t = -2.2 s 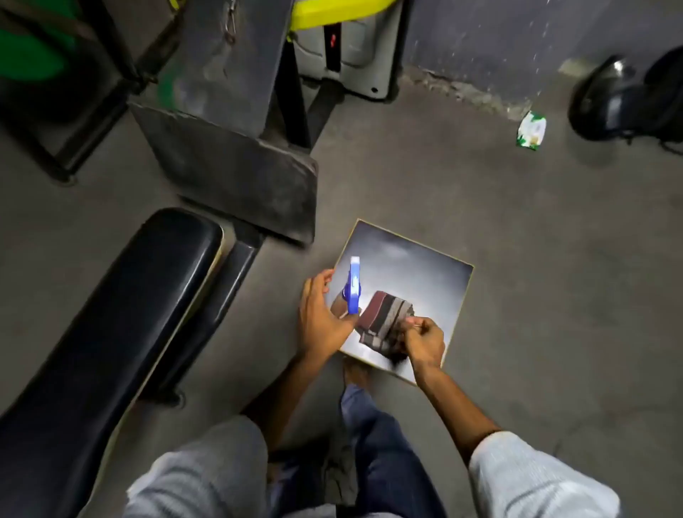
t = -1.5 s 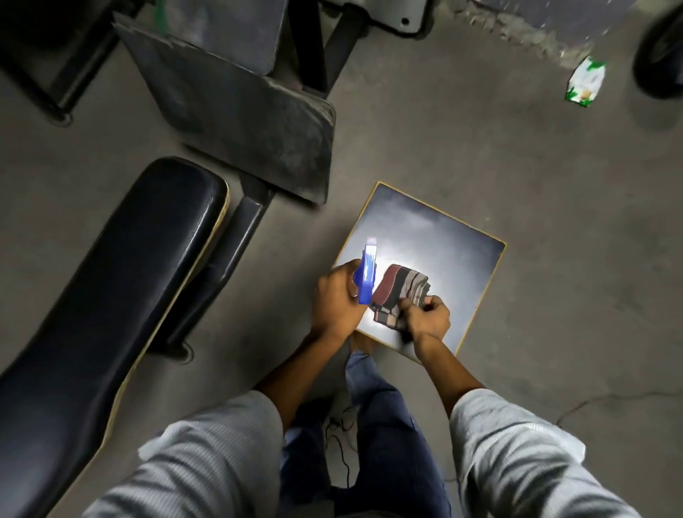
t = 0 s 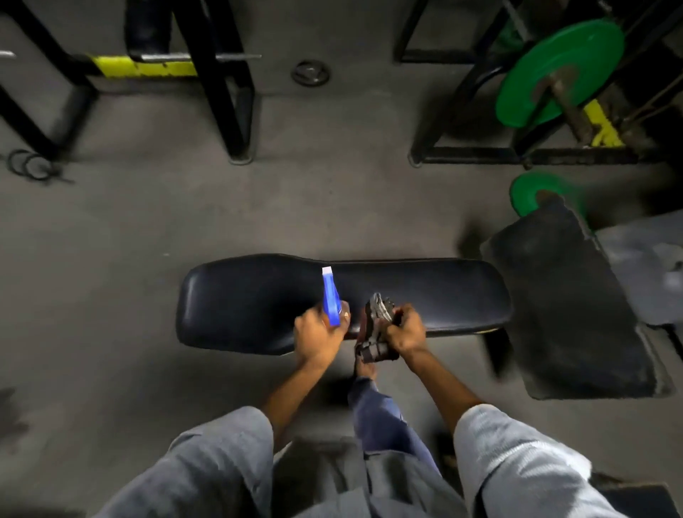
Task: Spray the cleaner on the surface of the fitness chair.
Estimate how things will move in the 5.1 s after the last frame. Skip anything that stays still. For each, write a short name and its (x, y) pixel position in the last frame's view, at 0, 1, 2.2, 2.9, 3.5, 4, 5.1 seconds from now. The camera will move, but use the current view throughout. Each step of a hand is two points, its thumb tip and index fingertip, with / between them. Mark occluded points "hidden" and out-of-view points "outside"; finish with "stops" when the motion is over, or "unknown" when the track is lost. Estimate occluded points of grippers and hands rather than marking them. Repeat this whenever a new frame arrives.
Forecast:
spray bottle with blue nozzle: (332, 310) (322, 278) (256, 304) (268, 295) (287, 289) (311, 293) (340, 312)
folded striped rag: (378, 329) (358, 293) stops
left hand: (347, 315)/(337, 318) (330, 270)/(328, 285) (256, 313)/(220, 311) (265, 316)/(248, 305) (264, 303)/(245, 292) (266, 302)/(245, 291) (278, 314)/(253, 305)
right hand: (382, 325)/(389, 317) (352, 287)/(353, 268) (222, 298)/(227, 301) (234, 292)/(242, 296) (262, 275)/(272, 282) (288, 273)/(299, 283) (319, 290)/(327, 301)

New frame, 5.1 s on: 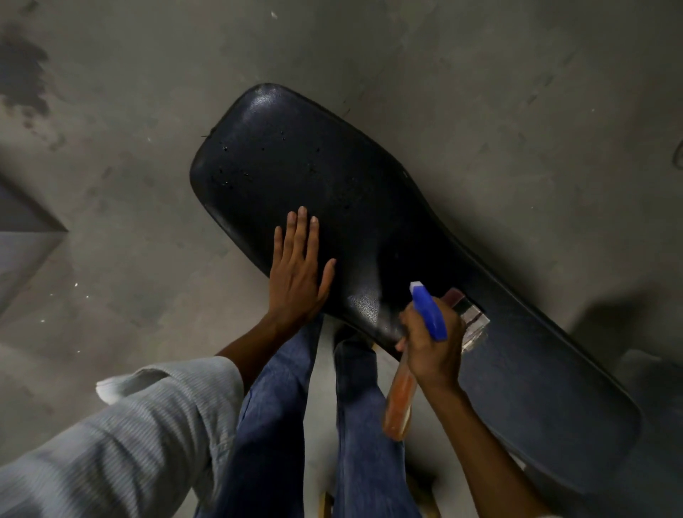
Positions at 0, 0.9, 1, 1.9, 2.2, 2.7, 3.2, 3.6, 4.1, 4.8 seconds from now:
spray bottle with blue nozzle: (410, 365) (396, 372) (393, 361) (264, 308) (266, 320) (277, 347) (292, 354) (310, 359) (359, 330) (539, 379)
left hand: (329, 258)/(308, 219) (318, 274)/(289, 241) (311, 276)/(284, 242) (264, 292)/(255, 296) (268, 298)/(262, 317) (304, 329)/(295, 331) (326, 330)/(320, 338) (358, 351)/(354, 346) (397, 330)/(391, 341) (594, 472)/(565, 381)
right hand: (412, 304)/(407, 322) (381, 328)/(385, 343) (374, 317)/(378, 329) (290, 293)/(306, 253) (357, 309)/(382, 260) (369, 317)/(378, 262) (377, 306)/(407, 264) (410, 313)/(437, 275) (421, 340)/(438, 309) (539, 415)/(553, 422)

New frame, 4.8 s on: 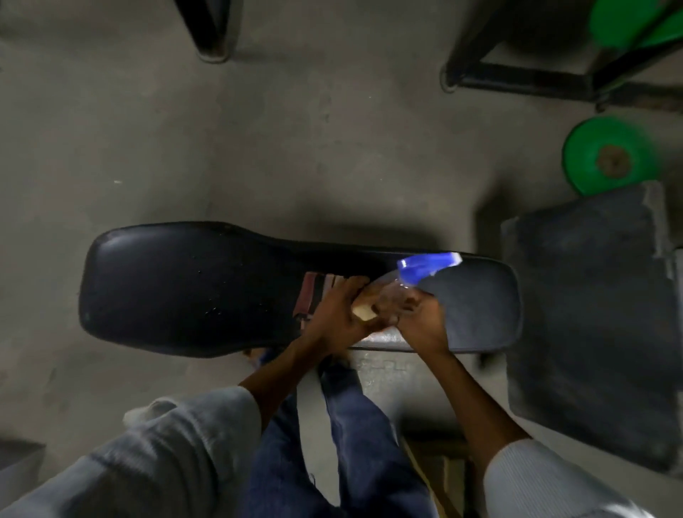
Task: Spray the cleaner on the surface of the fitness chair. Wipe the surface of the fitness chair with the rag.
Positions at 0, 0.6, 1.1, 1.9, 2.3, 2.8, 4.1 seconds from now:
spray bottle with blue nozzle: (393, 290) (411, 300) (415, 304) stops
folded striped rag: (321, 298) (321, 298) (321, 296) (306, 289) (234, 267) (180, 263) (134, 274)
left hand: (395, 321)/(369, 281) (383, 325)/(396, 289) (356, 310)/(359, 299) (279, 278)/(280, 273) (203, 275)/(198, 263) (127, 304)/(101, 292) (113, 320)/(87, 312)
right hand: (385, 312)/(389, 310) (412, 313)/(416, 312) (360, 329)/(367, 321) (303, 271)/(309, 263) (222, 259)/(233, 240) (152, 272)/(150, 242) (102, 289)/(89, 269)

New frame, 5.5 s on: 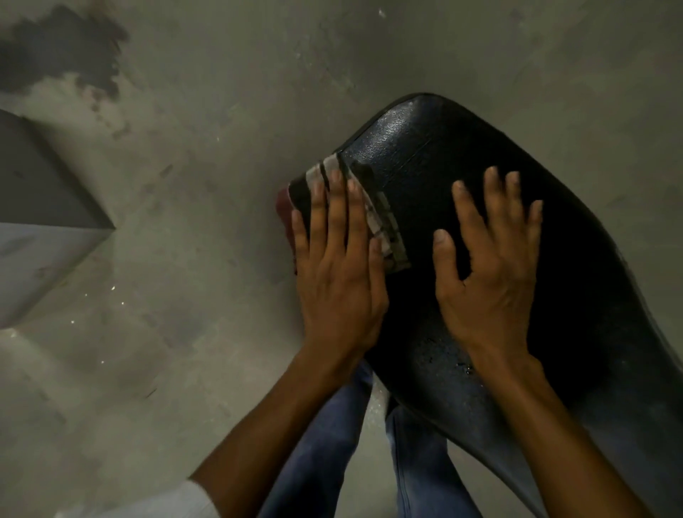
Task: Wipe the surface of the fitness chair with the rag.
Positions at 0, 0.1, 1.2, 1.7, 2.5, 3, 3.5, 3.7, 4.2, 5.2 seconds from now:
folded striped rag: (341, 219) (357, 229) (532, 277) (577, 279) (636, 352) (674, 384) outside outside (637, 498) (538, 437)
left hand: (367, 239)/(340, 188) (392, 257)/(370, 204) (543, 331)/(577, 271) (578, 332)/(621, 275) (635, 408)/(681, 348) outside outside outside (556, 404)/(585, 355) (466, 346)/(480, 286)
right hand: (449, 226)/(470, 180) (478, 234)/(502, 189) (634, 364)/(671, 337) (656, 380)/(682, 351) outside outside outside outside (601, 475)/(660, 454) (509, 408)/(559, 388)

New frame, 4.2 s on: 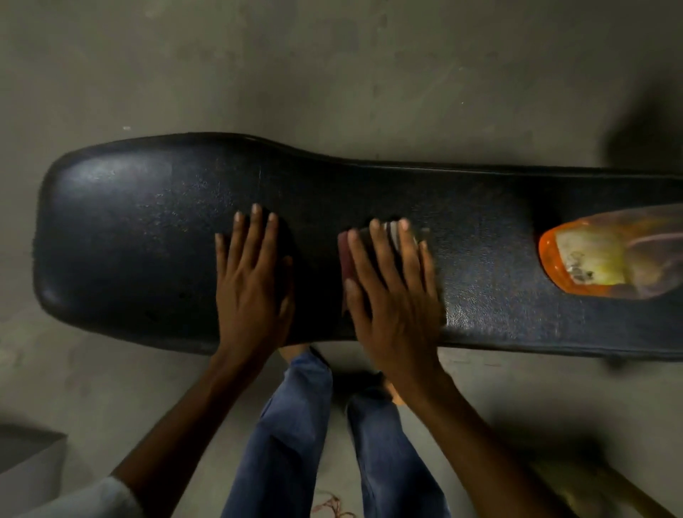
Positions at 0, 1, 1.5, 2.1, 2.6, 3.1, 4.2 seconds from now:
folded striped rag: (386, 267) (304, 290) (213, 293) (129, 273) (169, 240) (205, 204) (328, 206)
left hand: (286, 260)/(266, 214) (192, 280)/(166, 237) (120, 290)/(100, 252) (58, 295)/(45, 263) (97, 275)/(62, 245) (107, 266)/(73, 234) (263, 257)/(242, 216)
right hand: (356, 275)/(365, 228) (266, 291)/(275, 249) (173, 304)/(169, 260) (87, 297)/(78, 251) (134, 254)/(128, 210) (174, 210)/(168, 167) (299, 207)/(305, 166)

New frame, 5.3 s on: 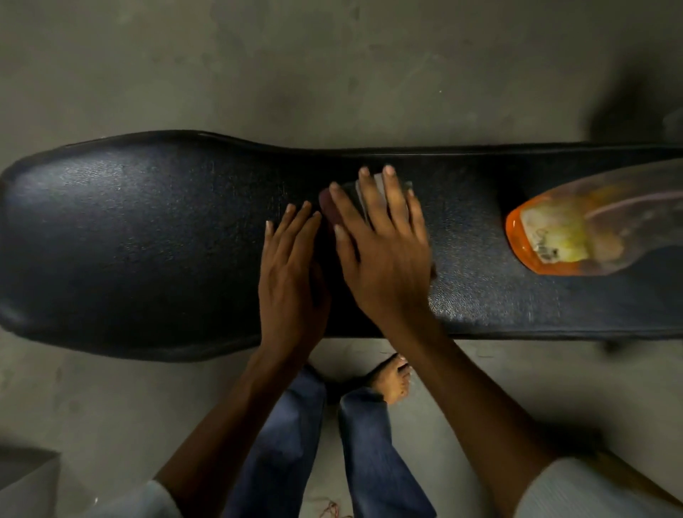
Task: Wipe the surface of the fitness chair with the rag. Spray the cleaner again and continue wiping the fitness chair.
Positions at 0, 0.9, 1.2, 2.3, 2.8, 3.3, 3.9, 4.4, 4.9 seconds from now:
spray bottle with blue nozzle: (608, 219) (606, 192) (678, 254) (472, 345) (494, 362) (532, 347) (570, 383) (574, 399) (455, 409)
left hand: (316, 252)/(311, 214) (539, 238)/(578, 177) (588, 316)/(618, 288) (440, 281)/(442, 236) (499, 292)/(504, 230) (563, 285)/(587, 225) (586, 284)/(605, 235) (587, 285)/(605, 237) (500, 309)/(516, 257)
right hand: (343, 221)/(344, 180) (652, 282)/(645, 277) outside (495, 254)/(502, 312) (568, 271)/(566, 326) (668, 254)/(654, 314) outside outside (539, 363)/(525, 396)

